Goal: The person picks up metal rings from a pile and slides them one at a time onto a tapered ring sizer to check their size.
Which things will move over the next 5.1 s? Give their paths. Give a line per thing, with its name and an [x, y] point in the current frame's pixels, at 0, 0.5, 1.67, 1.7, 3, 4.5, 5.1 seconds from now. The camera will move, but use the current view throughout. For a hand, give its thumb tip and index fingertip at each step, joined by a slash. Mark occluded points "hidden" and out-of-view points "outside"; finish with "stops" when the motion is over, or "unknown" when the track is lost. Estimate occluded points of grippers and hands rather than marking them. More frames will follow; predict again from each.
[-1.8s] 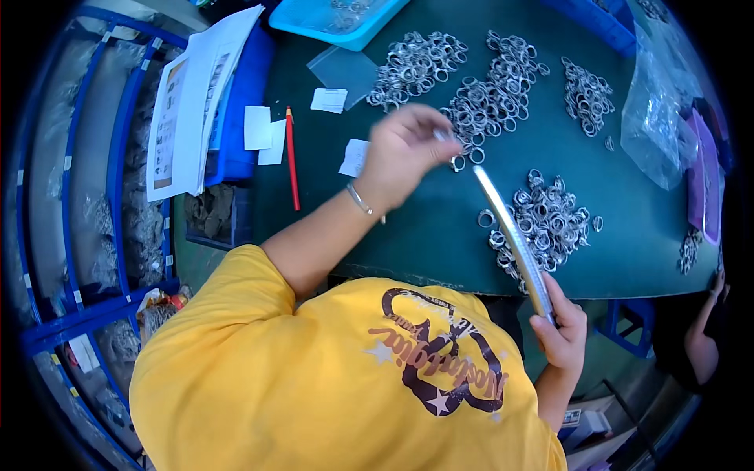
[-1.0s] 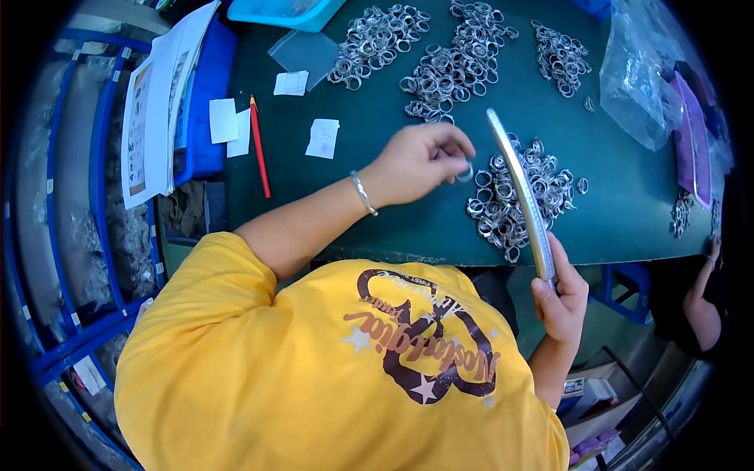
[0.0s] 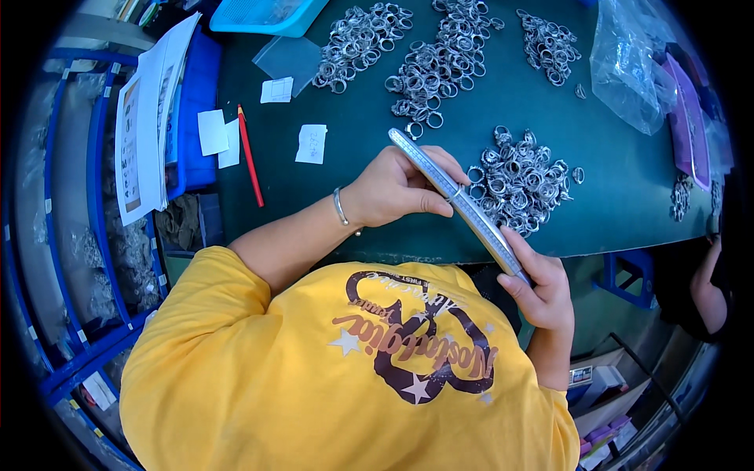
tapered metal ring sizer: [464, 204] [472, 206] [543, 185] [543, 185] [474, 203] [511, 187] [497, 196]
silver metal ring: [455, 193] [435, 164] hidden hidden hidden hidden hidden
silver metal ring: hidden hidden [481, 172] [481, 171] [452, 181] hidden hidden
silver metal ring: hidden hidden hidden hidden hidden [440, 186] [430, 159]
left hand: [451, 215]/[464, 183] [434, 184]/[444, 151] [471, 172]/[479, 169] [470, 170]/[478, 167] [443, 192]/[451, 168] [433, 186]/[434, 179] [427, 171]/[436, 149]
right hand: [505, 279]/[506, 230] [508, 283]/[513, 233] [544, 269]/[557, 223] [543, 270]/[557, 224] [508, 286]/[508, 233] [528, 271]/[535, 223] [521, 279]/[525, 230]

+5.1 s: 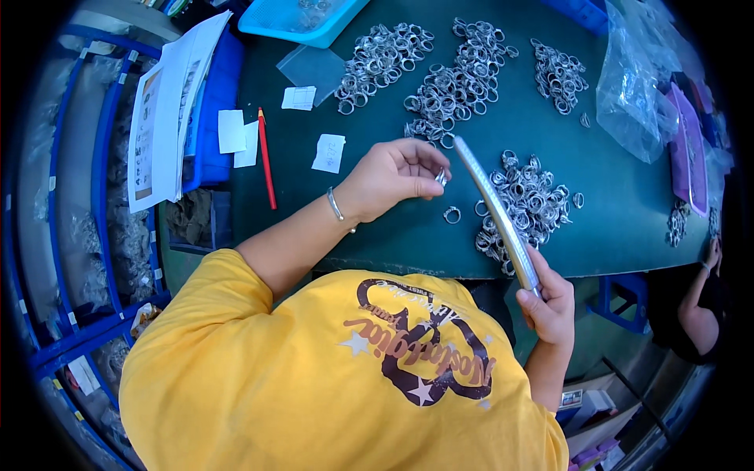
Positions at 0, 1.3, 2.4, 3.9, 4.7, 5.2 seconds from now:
tapered metal ring sizer: [501, 217] [507, 211] [467, 222] [540, 199] [475, 225] [473, 222]
silver metal ring: [442, 178] [347, 98] hidden hidden hidden hidden
silver metal ring: [452, 214] [452, 214] [446, 198] hidden hidden hidden
silver metal ring: hidden hidden hidden [482, 184] [464, 209] [463, 204]
left hand: [438, 189]/[448, 168] [346, 109]/[343, 86] [441, 213]/[454, 191] [478, 188]/[476, 184] [460, 230]/[473, 204] [459, 217]/[469, 196]
right hand: [519, 295]/[525, 250] [526, 292]/[530, 245] [503, 294]/[505, 245] [539, 280]/[554, 239] [507, 296]/[511, 247] [507, 298]/[506, 248]

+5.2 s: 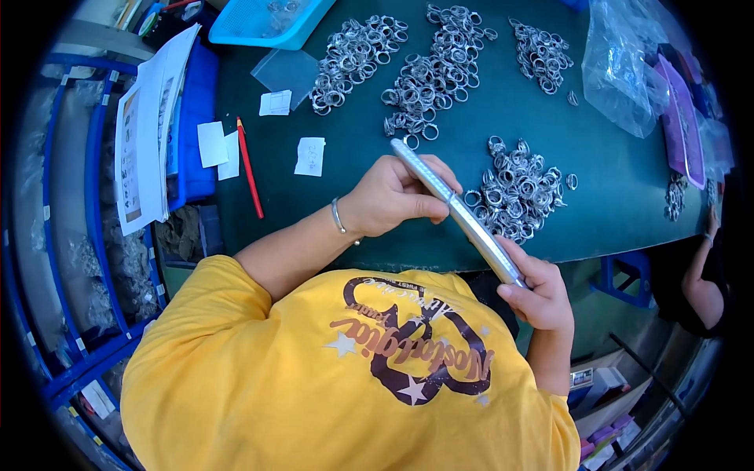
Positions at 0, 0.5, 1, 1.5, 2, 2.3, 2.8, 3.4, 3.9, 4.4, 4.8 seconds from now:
tapered metal ring sizer: [463, 213] [531, 197] [510, 204] [464, 208] [496, 206] [584, 135] [597, 169] [536, 199] [523, 206] [496, 222] [475, 222]
silver metal ring: hidden [453, 206] [440, 139] [459, 200] [448, 141] hidden hidden hidden hidden hidden hidden
silver metal ring: hidden hidden hidden hidden hidden hidden hidden [442, 199] [447, 180] [437, 144] [448, 193]
silver metal ring: hidden hidden hidden hidden hidden hidden hidden [453, 206] [467, 171] stops
left hand: [446, 211]/[455, 188] [427, 133]/[429, 125] [431, 140]/[439, 130] [454, 217]/[465, 189] [447, 155]/[452, 128] [471, 193]/[477, 176] [484, 153]/[500, 142] [440, 206]/[456, 188] [442, 187]/[446, 175] [423, 149]/[435, 138] [443, 208]/[452, 180]
right hand: [504, 289]/[500, 238] [541, 277]/[548, 229] [527, 288]/[533, 240] [499, 282]/[500, 232] [529, 287]/[530, 234] [600, 194]/[590, 157] [610, 228]/[602, 190] [552, 285]/[556, 234] [542, 290]/[546, 239] [529, 294]/[530, 246] [518, 296]/[514, 247]

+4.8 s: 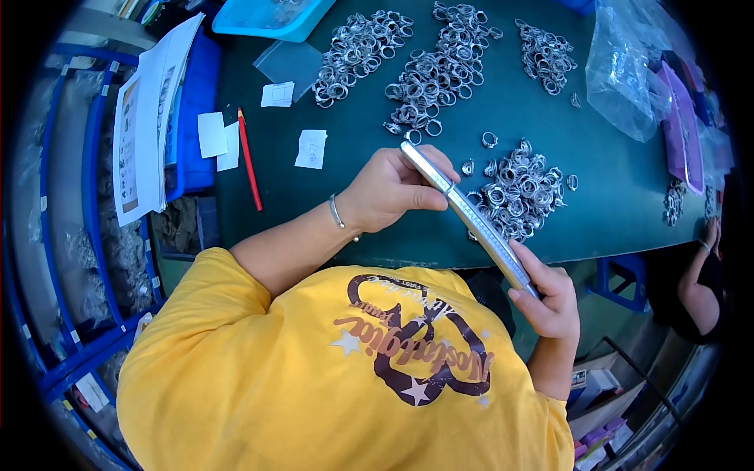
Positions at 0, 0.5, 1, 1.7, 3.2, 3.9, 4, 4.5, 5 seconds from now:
tapered metal ring sizer: [475, 219] [503, 209] [534, 181] [475, 212] [549, 184] [506, 209] [492, 208] [483, 213] [519, 200]
silver metal ring: [449, 188] [359, 96] hidden hidden hidden hidden hidden hidden hidden
silver metal ring: [468, 167] [468, 167] [468, 167] [461, 197] hidden hidden hidden hidden hidden
silver metal ring: [489, 139] [489, 139] [489, 139] [489, 139] [492, 141] [456, 130] [471, 174] [458, 183] [335, 79]
left hand: [444, 203]/[453, 176] [371, 108]/[363, 88] [459, 159]/[466, 138] [457, 221]/[472, 191] [486, 152]/[491, 142] [445, 135]/[448, 103] [462, 174]/[473, 138] [453, 197]/[463, 178] [343, 79]/[338, 68]
right hand: [516, 294]/[514, 244] [529, 291]/[532, 243] [543, 273]/[552, 223] [518, 294]/[516, 242] [551, 271]/[562, 224] [528, 292]/[533, 242] [522, 287]/[527, 236] [516, 292]/[515, 244] [537, 282]/[543, 233]

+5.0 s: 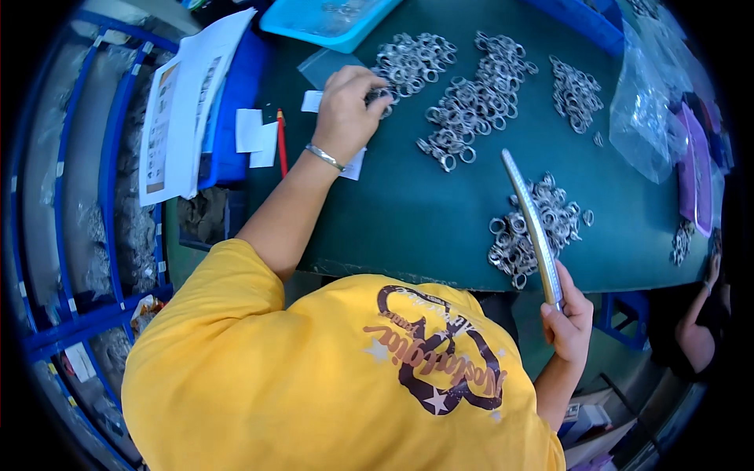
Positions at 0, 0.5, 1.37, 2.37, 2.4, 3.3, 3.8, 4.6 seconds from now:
tapered metal ring sizer: [536, 230] [582, 220] [501, 235] [566, 213] [570, 214] [504, 233] [496, 235] [559, 212]
silver metal ring: hidden hidden hidden hidden hidden [493, 204] [483, 213] [362, 127]
left hand: [384, 96]/[380, 84] [534, 188]/[526, 182] [484, 219]/[499, 189] [467, 162]/[466, 153] [492, 184]/[490, 174] [484, 214]/[494, 194] [472, 218]/[483, 197] [454, 181]/[458, 172]
right hand: [546, 308]/[556, 262] [566, 305]/[583, 262] [527, 307]/[534, 260] [557, 301]/[573, 255] [560, 299]/[576, 253] [522, 312]/[529, 262] [519, 315]/[521, 266] [553, 302]/[563, 253]

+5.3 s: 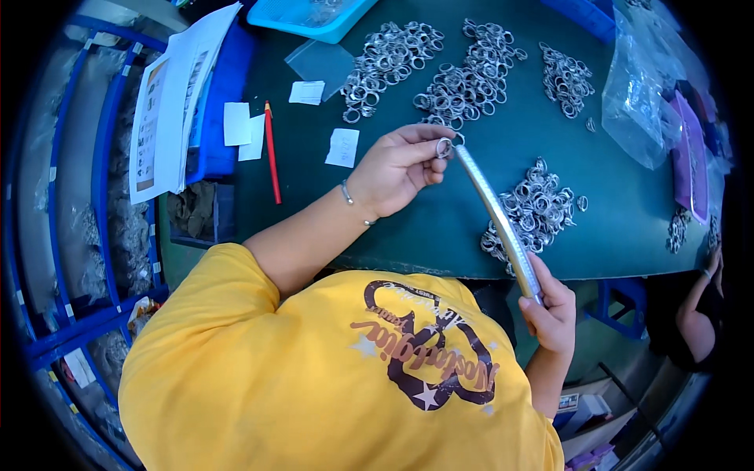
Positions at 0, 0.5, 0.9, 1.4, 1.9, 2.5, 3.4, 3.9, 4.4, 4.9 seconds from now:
tapered metal ring sizer: [502, 223] [493, 226] [482, 230] [539, 211] [570, 208] [504, 234] [501, 229] [564, 205] [568, 205] [566, 198]
silver metal ring: [444, 147] [442, 152] [466, 205] [352, 111] hidden hidden hidden hidden hidden hidden
silver metal ring: hidden hidden hidden hidden [508, 199] [470, 171] [405, 117] hidden hidden hidden
silver metal ring: hidden hidden hidden hidden hidden hidden hidden hidden [507, 208] outside
left hand: [433, 140]/[452, 134] [445, 164]/[458, 151] [463, 223]/[475, 200] [343, 116]/[341, 107] [499, 203]/[499, 195] [464, 176]/[476, 149] [404, 128]/[407, 108] [406, 121]/[406, 111] [496, 211]/[500, 208] [323, 3]/outside
right hand: [524, 303]/[529, 257] [520, 306]/[523, 257] [517, 304]/[517, 256] [545, 294]/[555, 247] [558, 294]/[574, 249] [526, 312]/[532, 264] [526, 308]/[528, 260] [557, 289]/[574, 245] [557, 290]/[573, 247] [555, 285]/[571, 241]

